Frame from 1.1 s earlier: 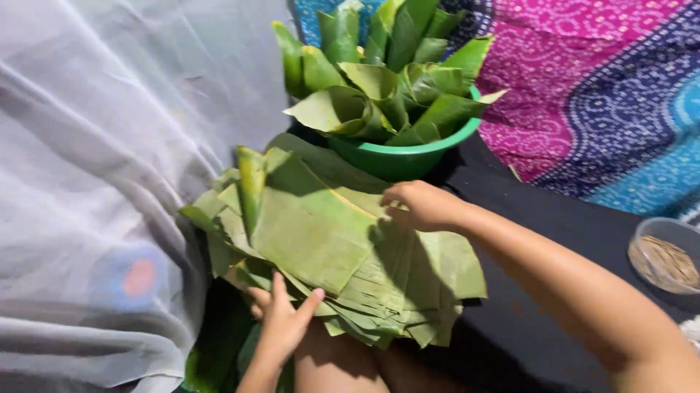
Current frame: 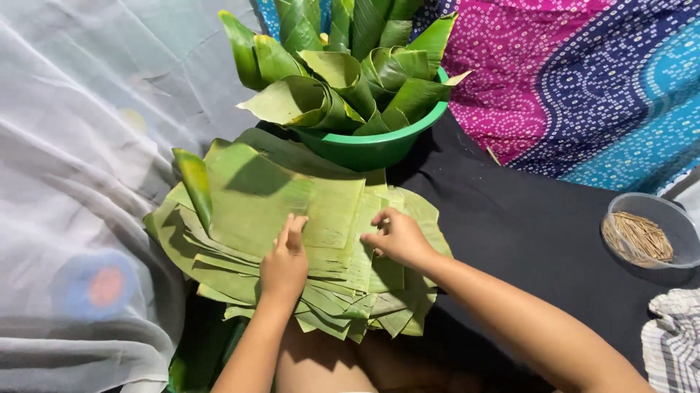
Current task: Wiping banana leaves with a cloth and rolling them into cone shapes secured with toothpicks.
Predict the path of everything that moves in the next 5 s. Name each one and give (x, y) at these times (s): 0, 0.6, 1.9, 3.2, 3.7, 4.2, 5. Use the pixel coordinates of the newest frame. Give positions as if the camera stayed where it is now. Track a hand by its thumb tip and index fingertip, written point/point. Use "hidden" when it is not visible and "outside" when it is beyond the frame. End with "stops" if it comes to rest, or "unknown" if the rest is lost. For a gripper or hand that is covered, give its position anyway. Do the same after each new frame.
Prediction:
rectangular banana leaf sheet: (369, 240) (394, 228) (485, 283) (524, 287) (571, 273) (558, 305) (579, 310)
white checkered cloth: (674, 341) (674, 341) (659, 290) (689, 344) outside outside (503, 298)
left hand: (299, 244)/(306, 221) (349, 255)/(318, 218) (434, 291)/(429, 264) (439, 305)/(446, 295) (459, 225)/(457, 216) (459, 301)/(466, 269) (439, 319)/(431, 273)
right hand: (366, 240)/(377, 226) (429, 227)/(426, 210) (580, 278)/(586, 248) (673, 348)/(653, 301) outside outside (451, 301)/(447, 256)

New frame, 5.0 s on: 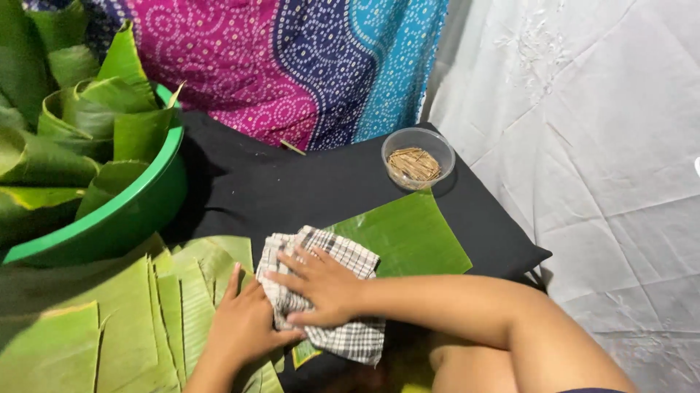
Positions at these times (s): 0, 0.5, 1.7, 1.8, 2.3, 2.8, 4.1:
rectangular banana leaf sheet: (396, 249) (356, 277) (362, 254) (358, 259) (349, 284) (337, 260) (349, 288)
white checkered cloth: (326, 289) (442, 239) (547, 282) stops
left hand: (299, 334)/(273, 293) (306, 331)/(286, 275) (261, 285)/(275, 263) (264, 290)/(276, 265) (260, 326)/(290, 287) (290, 325)/(281, 287) (341, 346)/(352, 313)
right hand: (292, 318)/(270, 274) (418, 238)/(404, 207) (468, 172)/(466, 186) (460, 176)/(460, 191) (431, 198)/(430, 225) (413, 209)/(404, 206) (390, 278)/(373, 284)

